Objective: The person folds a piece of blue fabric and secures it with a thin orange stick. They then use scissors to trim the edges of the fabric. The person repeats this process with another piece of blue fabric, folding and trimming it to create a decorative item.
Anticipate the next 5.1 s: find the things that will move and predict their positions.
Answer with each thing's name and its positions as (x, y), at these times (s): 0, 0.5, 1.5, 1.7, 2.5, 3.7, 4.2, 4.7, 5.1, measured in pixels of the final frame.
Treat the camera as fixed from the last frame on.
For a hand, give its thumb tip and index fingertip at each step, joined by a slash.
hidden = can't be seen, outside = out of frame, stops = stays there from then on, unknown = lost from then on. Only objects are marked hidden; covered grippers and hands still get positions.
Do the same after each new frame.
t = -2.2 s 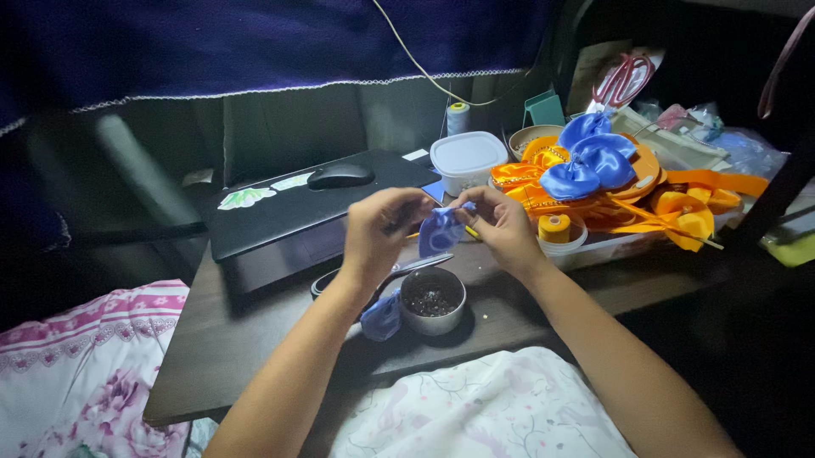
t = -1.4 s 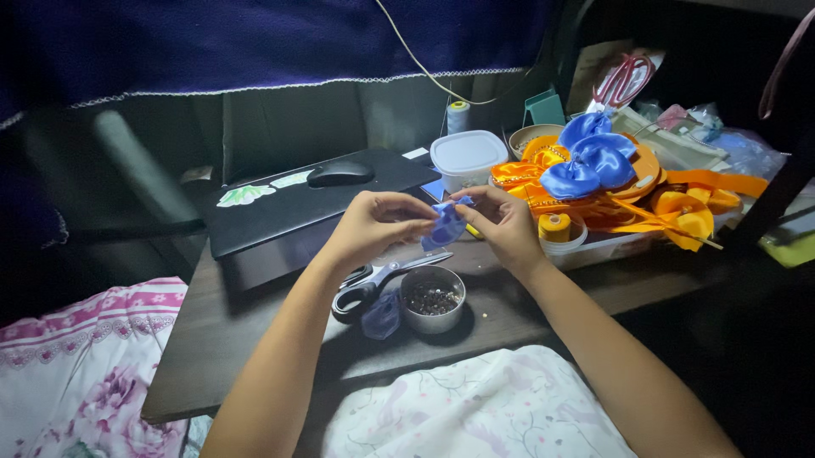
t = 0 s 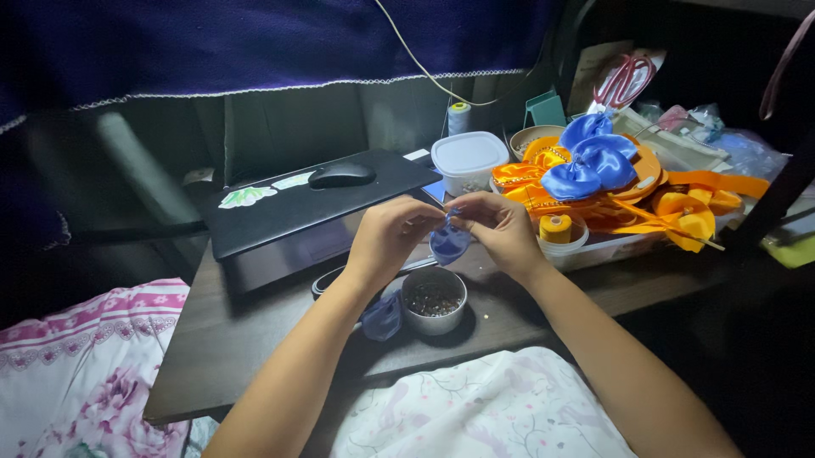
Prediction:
left hand: (438, 223)/(442, 216) (444, 232)/(439, 222) (440, 217)/(443, 211) (438, 215)/(443, 212) (436, 212)/(442, 212) (445, 225)/(448, 214) (445, 225)/(448, 215) (446, 218)/(450, 213) (426, 200)/(434, 195)
right hand: (455, 222)/(450, 205) (452, 225)/(451, 211) (456, 221)/(456, 210) (457, 222)/(457, 210) (459, 225)/(458, 212) (452, 223)/(454, 208) (457, 216)/(451, 228) (459, 212)/(451, 226) (462, 206)/(453, 221)

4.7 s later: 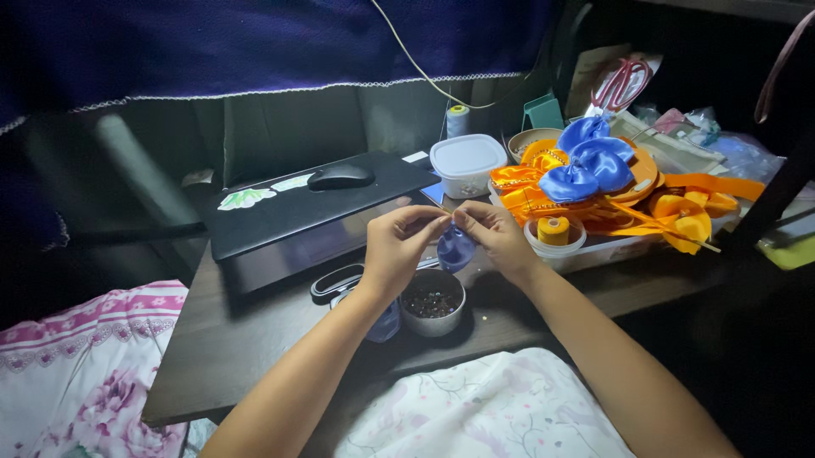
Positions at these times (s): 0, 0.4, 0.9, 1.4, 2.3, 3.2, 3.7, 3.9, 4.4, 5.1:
blue satin fabric piece: (455, 248) (441, 241) (445, 237) (474, 265) (455, 240) (446, 229) (450, 223) (443, 219) (457, 207) (454, 235)
left hand: (445, 221)/(448, 217) (425, 203)/(432, 198) (423, 249)/(429, 240) (433, 286)/(428, 289) (438, 235)/(437, 226) (435, 228)/(435, 219) (436, 228)/(436, 217) (427, 222)/(427, 213) (436, 232)/(435, 222) (408, 239)/(411, 235)
right hand: (457, 216)/(449, 229) (460, 209)/(451, 224) (467, 201)/(456, 205) (457, 236)/(447, 226) (452, 229)/(455, 204) (458, 221)/(464, 218) (466, 208)/(467, 209) (460, 217)/(461, 205) (462, 216)/(468, 192) (449, 240)/(454, 229)

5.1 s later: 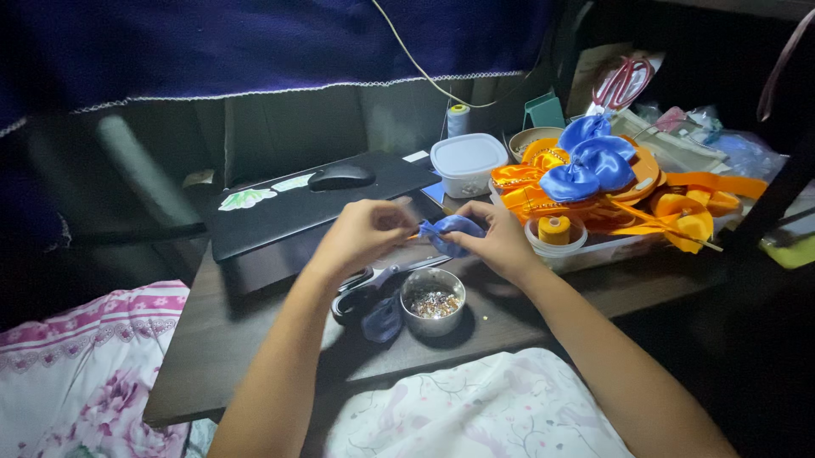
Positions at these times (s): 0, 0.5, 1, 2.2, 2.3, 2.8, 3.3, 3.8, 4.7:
blue satin fabric piece: (452, 234) (461, 225) (465, 224) (480, 206) (477, 205) stops
black-handled scissors: (387, 275) (388, 273) (387, 269) (385, 227) (394, 219) (405, 236) (409, 232) (408, 231) (401, 240)
left hand: (406, 238)/(409, 234) (351, 296)/(361, 264) (362, 299)/(359, 268) (378, 254)/(378, 232) (384, 256)/(387, 234) (399, 268)/(397, 260) (404, 269)/(398, 260) (404, 266)/(399, 258) (398, 265)/(401, 268)
right hand: (447, 239)/(452, 228) (456, 228)/(463, 206) (460, 217)/(461, 203) (494, 191)/(495, 186) (490, 191)/(494, 185) (486, 197)/(491, 170) (503, 183)/(502, 174) (495, 190)/(500, 180) (493, 199)/(498, 187)

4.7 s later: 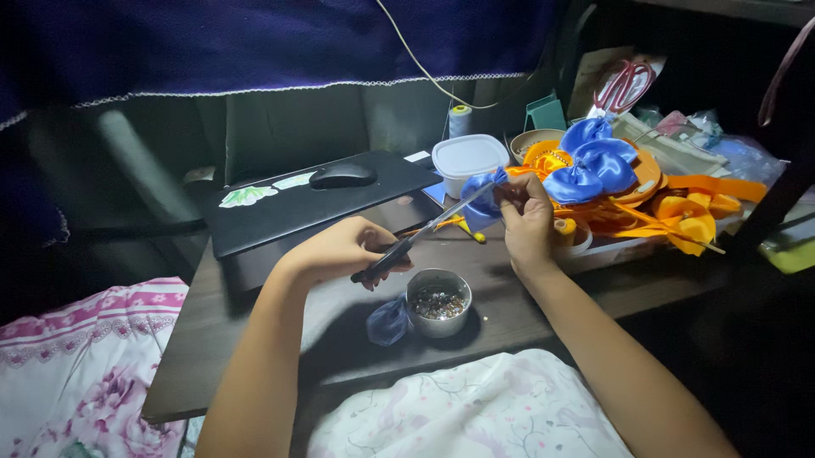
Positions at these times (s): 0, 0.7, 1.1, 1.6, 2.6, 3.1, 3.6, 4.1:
blue satin fabric piece: (484, 198) (469, 209) (446, 239) (442, 241) (445, 188) (462, 179) (483, 163) (494, 159)
black-handled scissors: (418, 235) (412, 216) (417, 179) (413, 176) (435, 206) (418, 171) (419, 220) (410, 229)
left hand: (404, 262)/(406, 265) (414, 254)/(405, 248) (432, 226)/(422, 209) (434, 222)/(418, 209) (424, 231)/(421, 205) (401, 228)/(398, 195) (403, 259)/(406, 249) (390, 264)/(393, 257)
right hand: (498, 198)/(504, 187) (484, 197)/(488, 188) (453, 226)/(449, 221) (453, 224)/(450, 219) (463, 215)/(462, 199) (472, 205)/(473, 185) (487, 194)/(494, 178) (494, 191)/(500, 176)

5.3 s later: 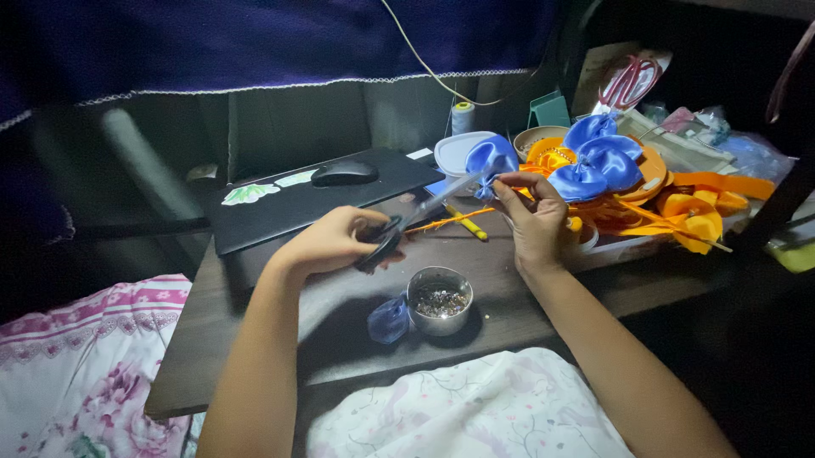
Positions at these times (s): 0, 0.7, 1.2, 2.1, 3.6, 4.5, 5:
blue satin fabric piece: (492, 163) (428, 187) (440, 228) (505, 195) (498, 198) stops
black-handled scissors: (411, 216) (389, 164) (422, 176) (411, 195) (407, 213) stops
left hand: (396, 253)/(399, 241) (400, 216)/(397, 191) (422, 235)/(424, 205) (376, 244)/(378, 202) (371, 254)/(375, 214) stops
right hand: (497, 187)/(500, 181) (444, 239)/(432, 214) (446, 231)/(441, 212) (494, 187)/(508, 173) (483, 195)/(491, 185) (490, 191)/(499, 189) (495, 188)/(507, 186)

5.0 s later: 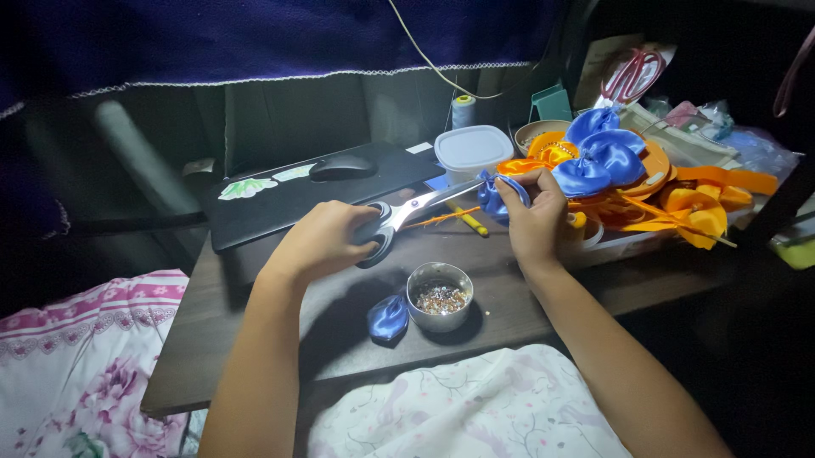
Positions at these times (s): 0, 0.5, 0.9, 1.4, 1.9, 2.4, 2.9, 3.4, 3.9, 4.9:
blue satin fabric piece: (499, 196) (498, 193) (495, 191) (478, 208) (478, 209) (476, 210) (472, 212) (462, 220) (460, 229) (455, 239)
black-handled scissors: (409, 209) (407, 203) (406, 226) (403, 252) (406, 264) stops
left hand: (375, 248)/(377, 212) (374, 245)/(373, 209) (377, 262)/(382, 228) (369, 274)/(381, 240) (361, 256)/(399, 231) (378, 209)/(372, 127) (389, 220)/(386, 137) (406, 205)/(411, 180) (430, 226)/(429, 226) (442, 224)/(440, 215)
right hand: (499, 183)/(511, 180) (501, 183)/(501, 168) (499, 181)/(504, 173) (480, 193)/(480, 186) (476, 196)/(477, 191) (476, 195)/(475, 189) (470, 201)/(472, 194) (464, 210)/(466, 199) (472, 204)/(471, 198) (459, 217)/(458, 207)

